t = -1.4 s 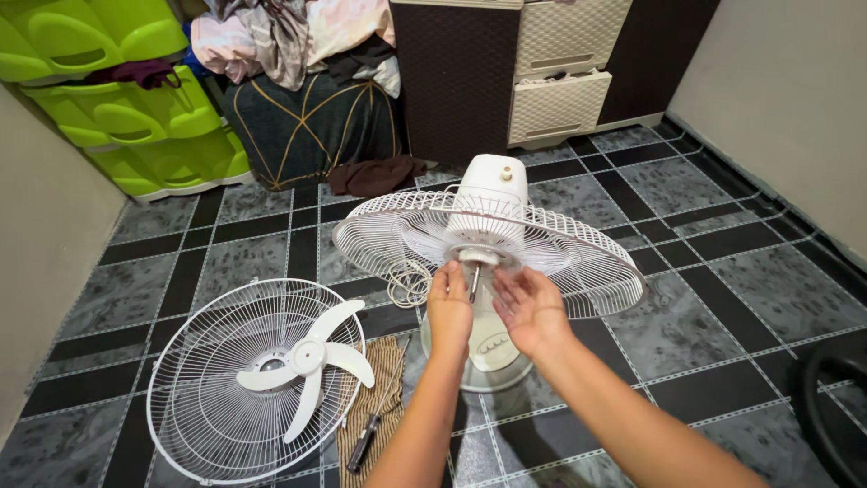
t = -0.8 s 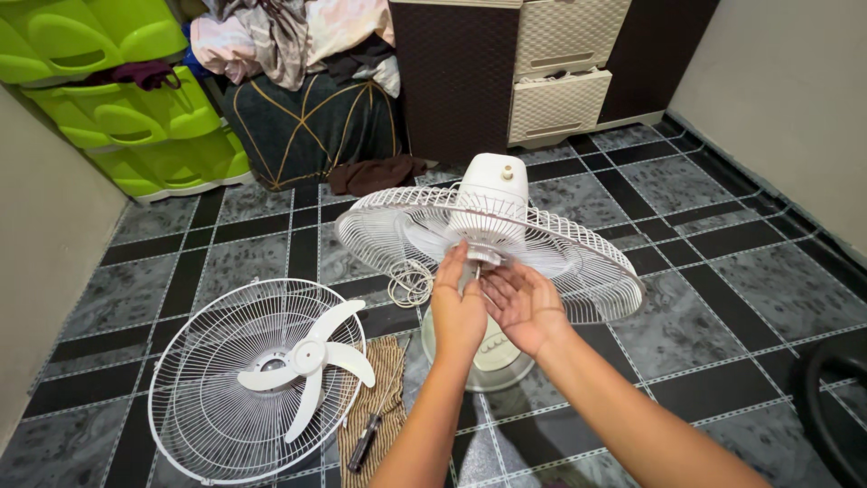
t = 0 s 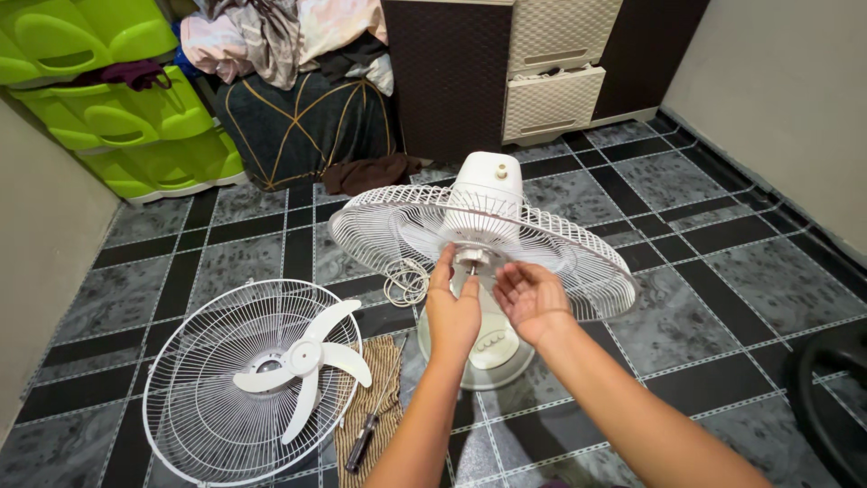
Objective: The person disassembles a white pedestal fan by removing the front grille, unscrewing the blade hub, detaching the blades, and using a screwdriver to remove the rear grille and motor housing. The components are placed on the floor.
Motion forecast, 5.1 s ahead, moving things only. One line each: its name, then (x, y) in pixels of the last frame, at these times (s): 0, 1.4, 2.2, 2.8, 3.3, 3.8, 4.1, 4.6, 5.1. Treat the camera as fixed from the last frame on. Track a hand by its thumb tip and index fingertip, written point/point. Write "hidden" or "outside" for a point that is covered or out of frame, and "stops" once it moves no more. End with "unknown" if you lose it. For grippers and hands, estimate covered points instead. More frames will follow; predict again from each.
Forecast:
white rear wire fan grille: (482, 249) (482, 249) (482, 249) (485, 236) (490, 228) (492, 226) stops
white plastic retaining ring nut: (471, 256) (472, 256) (471, 254) (473, 246) (482, 243) (484, 250) (485, 253) (489, 259) (492, 289)
left hand: (471, 280)/(450, 246) (477, 292)/(449, 259) (492, 260)/(450, 254) (487, 251)/(455, 243) (466, 244)/(471, 249) (467, 255)/(479, 258) (466, 253)/(481, 259) (484, 259)/(493, 266) (468, 295)/(482, 306)
right hand: (521, 263)/(514, 268) (515, 276)/(507, 274) (515, 258)/(504, 259) (504, 240)/(477, 249) (511, 229)/(490, 247) (511, 224)/(491, 245) (507, 223)/(492, 247) (511, 227)/(492, 248) (515, 225)/(495, 251)

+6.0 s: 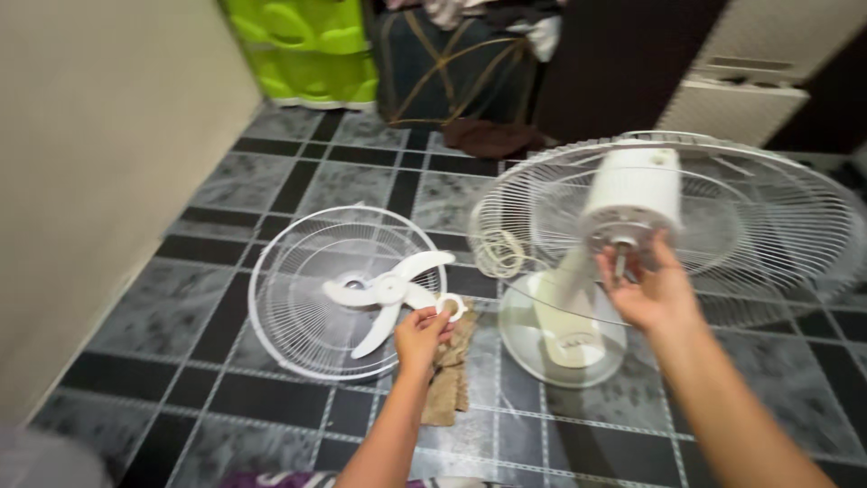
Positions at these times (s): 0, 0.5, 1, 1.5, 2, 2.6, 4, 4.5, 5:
white rear wire fan grille: (657, 230) (637, 228) (641, 229) (644, 226) (634, 235) (636, 246) (472, 255) (390, 255) (412, 250)
white plastic retaining ring nut: (451, 306) (399, 336) stops
left hand: (446, 312)/(439, 309) (397, 340)/(383, 337) (391, 337)/(385, 332) (502, 274)/(480, 253) (484, 247)/(488, 249) (478, 261)/(482, 264) (341, 331)/(352, 328) (305, 340)/(315, 336) (296, 333)/(311, 330)
right hand: (664, 231)/(629, 250) (671, 229)/(628, 249) (666, 227)/(630, 248) (663, 229)/(629, 249) (714, 269)/(731, 262) (836, 287)/(821, 278) (601, 360)/(609, 312) (507, 265)/(544, 214) (529, 264)/(509, 272)

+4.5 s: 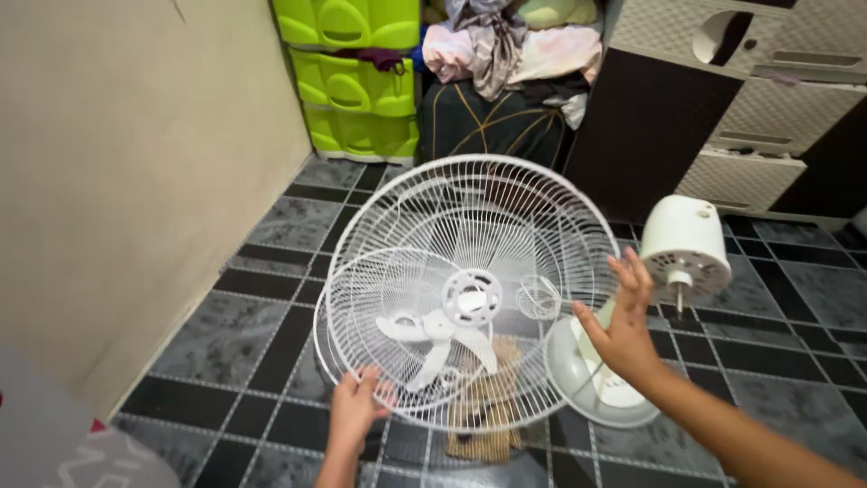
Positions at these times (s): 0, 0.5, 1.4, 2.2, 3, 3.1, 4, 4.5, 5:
white rear wire fan grille: (471, 291) (474, 291) (503, 247) (519, 244) (423, 326) (426, 332) stops
white front grille with fan blade: (397, 329) (397, 329) (402, 324) (360, 292) (423, 304) (425, 309) (429, 327) stops
white plastic retaining ring nut: (448, 378) (448, 378) (448, 378) (416, 337) (467, 349) (469, 355) (473, 371) stops
white fan body with motor and base: (643, 298) (643, 298) (643, 298) (643, 298) (643, 298) (643, 298) (643, 298) (643, 298) (650, 318)
left hand: (373, 370)/(380, 368) (358, 366)/(369, 364) (390, 388)/(382, 382) (345, 374)/(330, 367) (403, 372)/(394, 365) (405, 378)/(400, 373) (429, 404)/(420, 408) (576, 381)/(569, 368) (656, 326)/(633, 292)
right hand: (581, 305)/(619, 260) (583, 312)/(561, 319) (586, 278)/(567, 287) (572, 269)/(563, 279) (492, 365)/(470, 372) (494, 370)/(472, 374) (579, 389)/(575, 386) (639, 369)/(635, 361) (689, 317)/(715, 288)

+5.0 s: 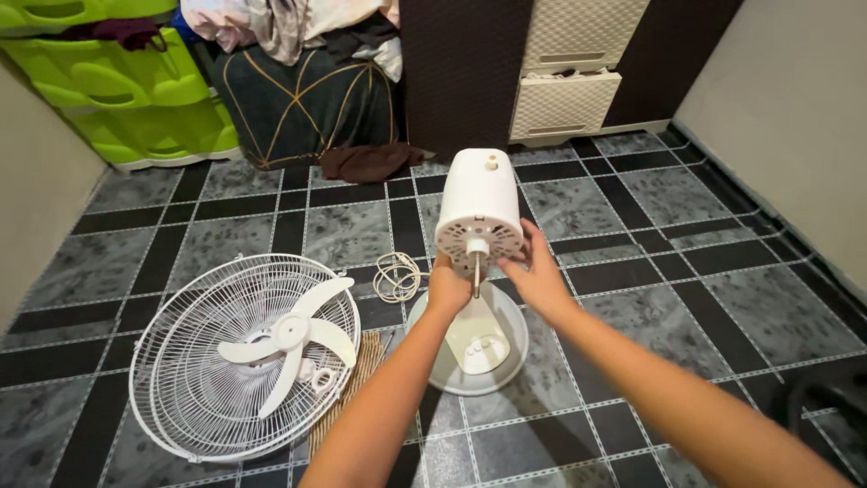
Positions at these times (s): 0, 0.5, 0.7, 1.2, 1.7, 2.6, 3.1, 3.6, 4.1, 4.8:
white fan body with motor and base: (474, 268) (471, 271) (474, 284) (483, 297) (492, 307) (492, 308) (490, 312) (524, 321) (551, 355) (546, 354)
left hand: (484, 273)/(458, 245) (490, 273)/(461, 246) (495, 283)/(451, 260) (510, 305)/(458, 273) (497, 269)/(422, 205) (520, 261)/(445, 211) (505, 259)/(429, 215) (415, 291)/(391, 287) (387, 371)/(417, 358) (397, 398)/(420, 398)
right hand: (502, 260)/(521, 221) (518, 246)/(522, 231) (516, 272)/(537, 247) (543, 284)/(549, 269) (551, 277)/(561, 255) (491, 335)/(511, 279) (470, 330)/(480, 295) (512, 350)/(510, 318) (521, 376)/(509, 357) (521, 381)/(496, 360)

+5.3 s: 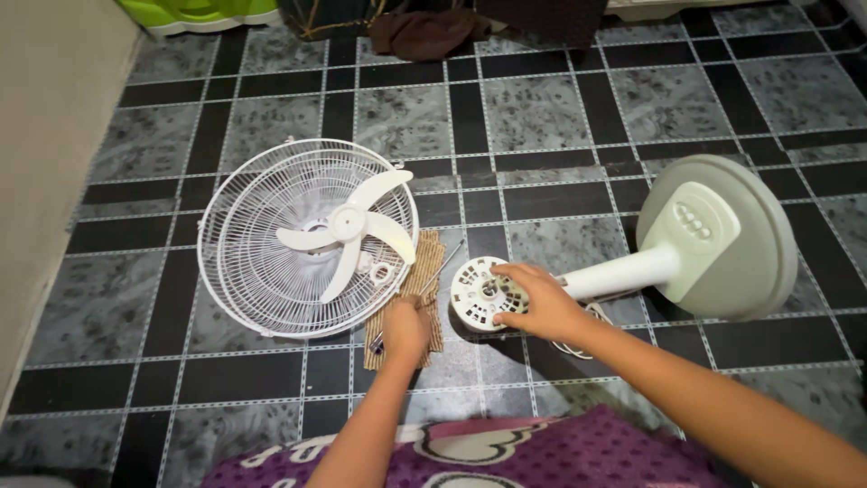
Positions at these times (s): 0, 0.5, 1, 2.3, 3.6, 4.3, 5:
white fan body with motor and base: (603, 281) (601, 278) (612, 276) (610, 270) (605, 270) (616, 268) (616, 268)
black-handled screwdriver: (417, 301) (413, 303) (425, 264) (487, 191) hidden (507, 211) (500, 212)
left hand: (418, 309)/(417, 305) (398, 321)/(395, 313) (415, 272)/(402, 259) (511, 211)/(491, 171) (476, 233)/(497, 203) (523, 234)/(517, 194) (519, 229)/(511, 185)
right hand: (500, 322)/(495, 270) (503, 321)/(498, 269) (505, 320)/(502, 267) (503, 321)/(506, 261) (503, 322)/(503, 263) (505, 242)/(514, 187) (504, 237)/(508, 175)

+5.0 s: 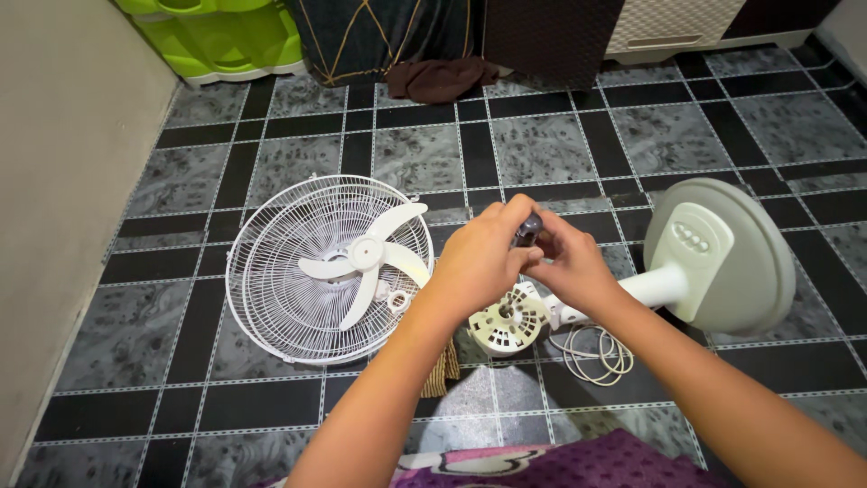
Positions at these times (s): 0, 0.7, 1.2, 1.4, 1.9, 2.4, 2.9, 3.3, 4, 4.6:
white fan body with motor and base: (630, 291) (621, 301) (612, 295) (613, 296) (649, 306) (649, 306) (649, 306) (649, 306) (628, 329) (642, 372)
black-handled screwdriver: (526, 236) (512, 243) (514, 222) (519, 233) hidden hidden hidden hidden (504, 270) (498, 286)
left hand: (538, 255)/(530, 216) (565, 220)/(565, 230) (546, 192)/(528, 221) (547, 202)/(527, 218) (548, 253)/(510, 229) (533, 252)/(534, 224) (516, 246)/(525, 227) (529, 233)/(529, 214) (536, 203)/(493, 214) (523, 248)/(493, 217)
right hand: (521, 265)/(524, 209) (499, 314)/(501, 270) (506, 320)/(510, 306) (499, 307)/(499, 288) (511, 274)/(522, 231) (527, 249)/(516, 237) (539, 238)/(531, 214) (555, 268)/(554, 234) (651, 332)/(641, 306) (640, 349)/(624, 324)

